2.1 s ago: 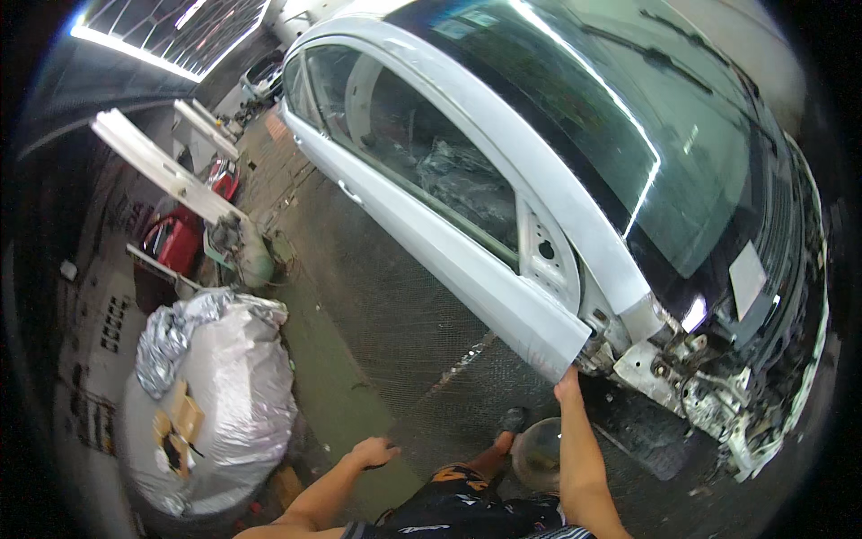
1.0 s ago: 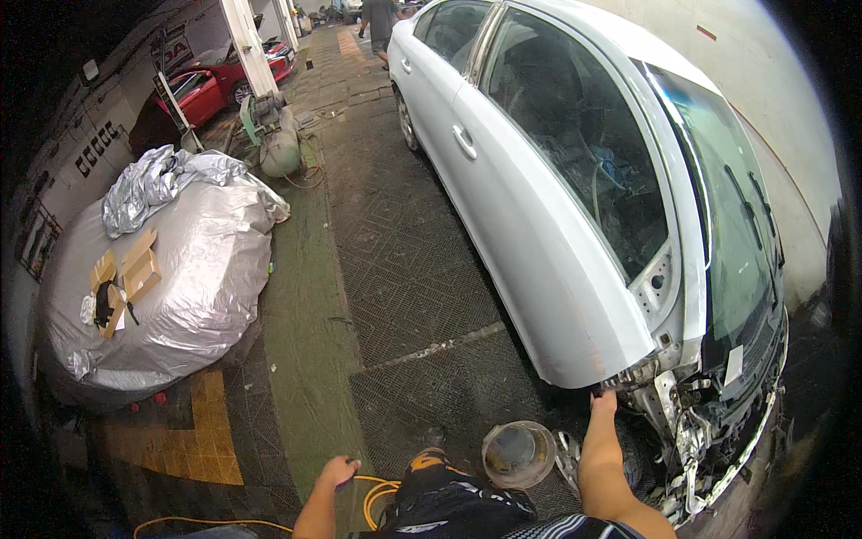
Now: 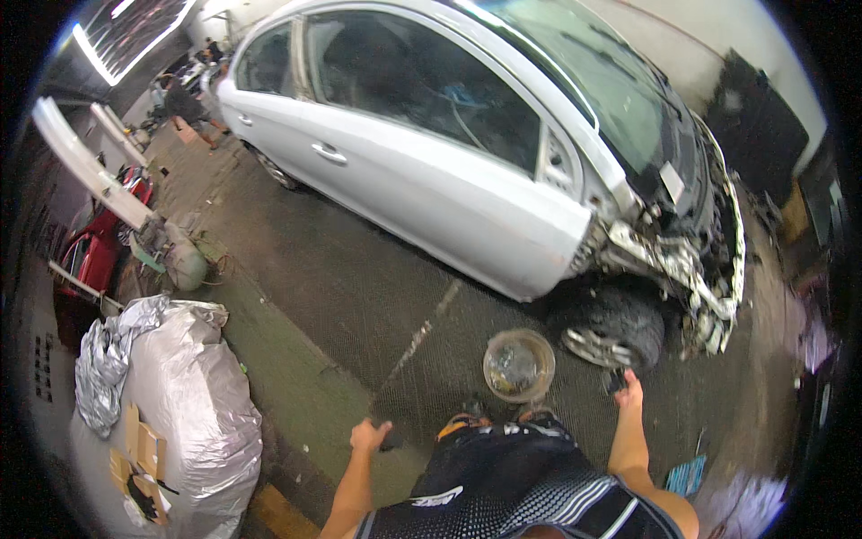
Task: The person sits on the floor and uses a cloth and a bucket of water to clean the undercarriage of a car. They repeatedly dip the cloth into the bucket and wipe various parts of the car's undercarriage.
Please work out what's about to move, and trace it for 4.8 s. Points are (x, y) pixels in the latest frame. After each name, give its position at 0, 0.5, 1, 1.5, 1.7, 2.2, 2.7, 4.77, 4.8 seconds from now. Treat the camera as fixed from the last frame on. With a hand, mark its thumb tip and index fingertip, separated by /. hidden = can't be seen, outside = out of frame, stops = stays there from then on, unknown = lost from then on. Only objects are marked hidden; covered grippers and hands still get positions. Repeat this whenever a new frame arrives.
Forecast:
dark blue cloth: (382, 434) (383, 430) (427, 395) (510, 373) (516, 367) (527, 351) (540, 333) (483, 335) (483, 334)
black sandpaper piece: (616, 381) (613, 378) (596, 366) (549, 356) (546, 321) (546, 292) (545, 291) (519, 281) (518, 281)
left hand: (394, 426)/(372, 423) (374, 413)/(373, 418) (413, 387)/(421, 389) (512, 362)/(512, 364) (525, 360)/(521, 361) (530, 375)/(529, 361) (543, 334)/(542, 328) (486, 328)/(480, 328) (487, 327)/(480, 327)
right hand: (629, 370)/(629, 365) (623, 368)/(625, 365) (605, 354)/(605, 348) (551, 346)/(545, 342) (549, 322)/(546, 310) (547, 291)/(554, 280) (544, 287)/(548, 282) (517, 294)/(515, 286) (517, 293)/(516, 284)

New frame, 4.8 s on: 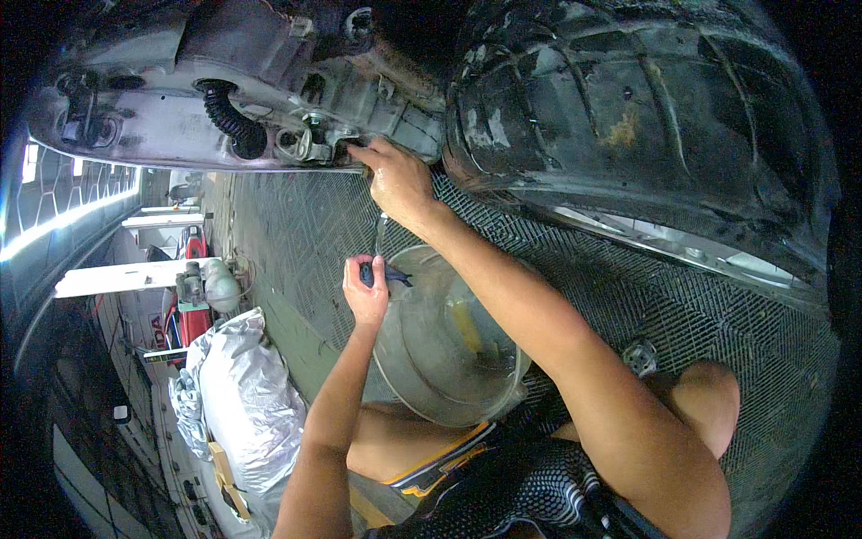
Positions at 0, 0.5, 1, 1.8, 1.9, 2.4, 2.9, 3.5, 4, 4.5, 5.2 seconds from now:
dark blue cloth: (377, 274) (376, 274) (399, 291) (414, 339) (373, 307) (350, 142) (441, 338) hidden hidden hidden hidden
left hand: (377, 259)/(369, 263) (377, 256)/(372, 262) (415, 277)/(402, 274) (428, 334)/(423, 314) (390, 305)/(378, 284) (319, 148)/(318, 143) (454, 350)/(447, 329) (501, 358)/(504, 337) (503, 356)/(508, 334) stops
right hand: (371, 172)/(351, 158) (349, 154)/(345, 152) (342, 151)/(347, 143) (335, 159)/(340, 149) (339, 158)/(345, 150) (329, 149)/(332, 145) (344, 158)/(347, 164) (356, 158)/(351, 155) (338, 152)/(344, 146) (333, 150)/(337, 144) (349, 154)/(343, 145)

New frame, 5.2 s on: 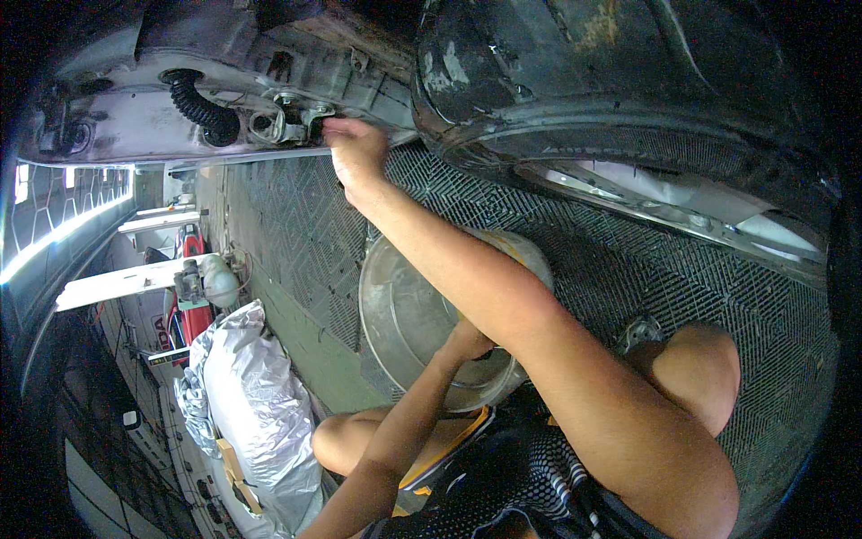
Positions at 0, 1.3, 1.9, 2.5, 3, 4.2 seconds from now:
left hand: (504, 338)/(510, 311) (507, 340)/(513, 315) (506, 338)/(515, 317) (509, 347)/(521, 327) (542, 292)/(539, 277) (296, 153)/(291, 147)
right hand: (327, 136)/(321, 127) (326, 139)/(316, 146) (330, 138)/(325, 139) (333, 134)/(320, 146) (330, 132)/(328, 135) (322, 146)/(328, 146)

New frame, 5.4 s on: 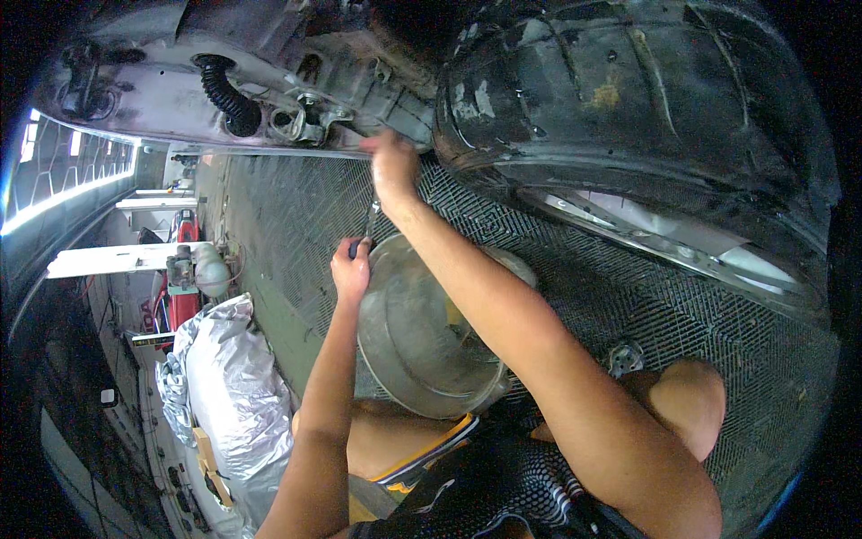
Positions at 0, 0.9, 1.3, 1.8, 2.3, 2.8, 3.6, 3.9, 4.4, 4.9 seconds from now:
dark blue cloth: (357, 248) (355, 253) (324, 247) (356, 287) (348, 232) (339, 149) (338, 254) (339, 276) stops
black sandpaper piece: hidden (379, 223) (349, 224) (354, 209) (419, 153) (374, 141) (342, 132) (352, 137) (367, 144) (355, 141)
left hand: (362, 244)/(359, 245) (356, 239)/(355, 236) (330, 220)/(331, 215) (345, 259)/(354, 263) (527, 301)/(520, 271) (340, 157)/(335, 143) (335, 220)/(338, 203) (347, 262)/(340, 263) (353, 263)/(351, 266) (352, 262)/(351, 266)
right hand: (373, 145)/(364, 151) (386, 168)/(378, 172) (333, 162)/(331, 171) (340, 188)/(358, 193) (395, 155)/(412, 145) (365, 146)/(373, 134) (347, 147)/(345, 144) (390, 146)/(391, 149) (363, 144)/(371, 137) (361, 141)/(362, 144)

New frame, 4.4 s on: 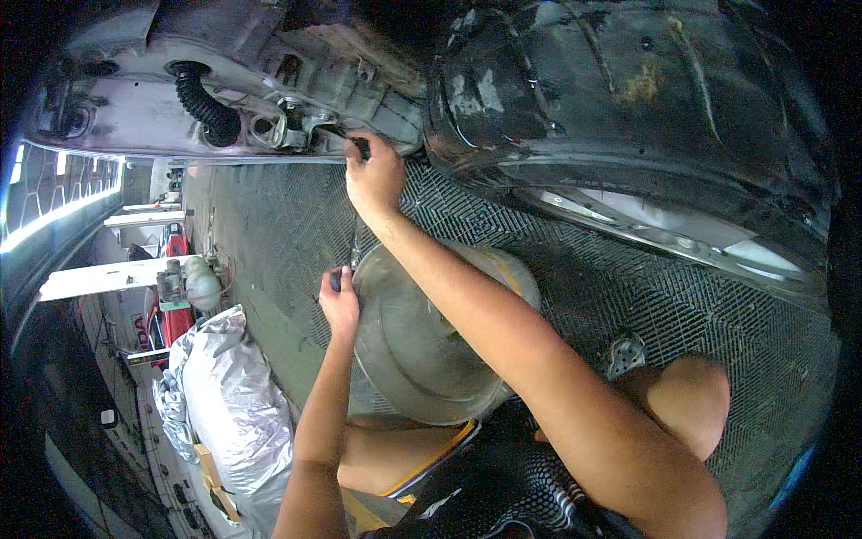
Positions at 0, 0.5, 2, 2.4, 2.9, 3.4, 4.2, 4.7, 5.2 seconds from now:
black sandpaper piece: (353, 143) (340, 140) (324, 133) (343, 126) (346, 129) (319, 133) (340, 127) (351, 126) (333, 130)
right hand: (349, 142)/(357, 135) (347, 140)/(348, 143) (316, 137)/(317, 140) (334, 125)/(340, 130) (328, 125)/(340, 127) (322, 136)/(326, 145) (338, 139)/(350, 137) (344, 130)/(355, 127) (333, 130)/(345, 139)

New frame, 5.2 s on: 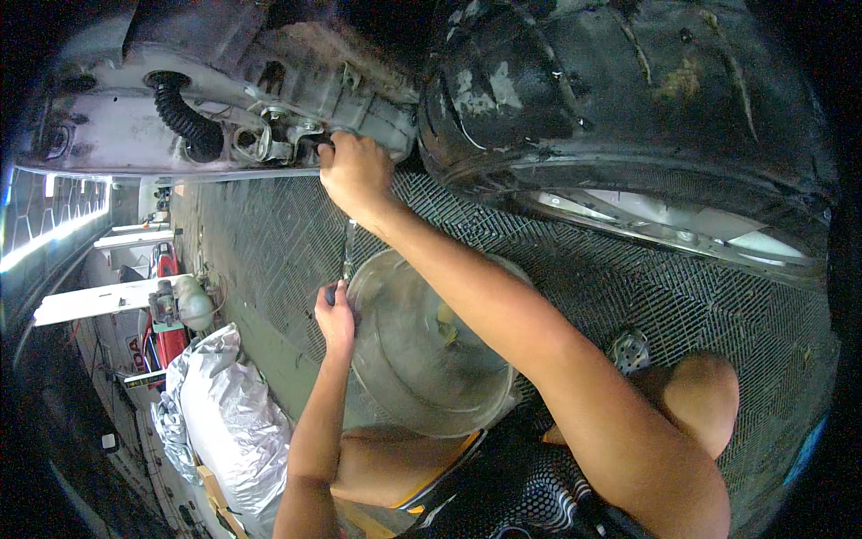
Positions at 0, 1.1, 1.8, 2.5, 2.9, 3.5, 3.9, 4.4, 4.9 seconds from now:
right hand: (321, 142)/(333, 151) (309, 148)/(316, 155) (304, 151)/(311, 152) (315, 135)/(326, 144) (310, 128)/(322, 132) (303, 149)/(321, 144) (313, 144)/(322, 152) (324, 157)/(316, 144) (324, 161)/(311, 153)

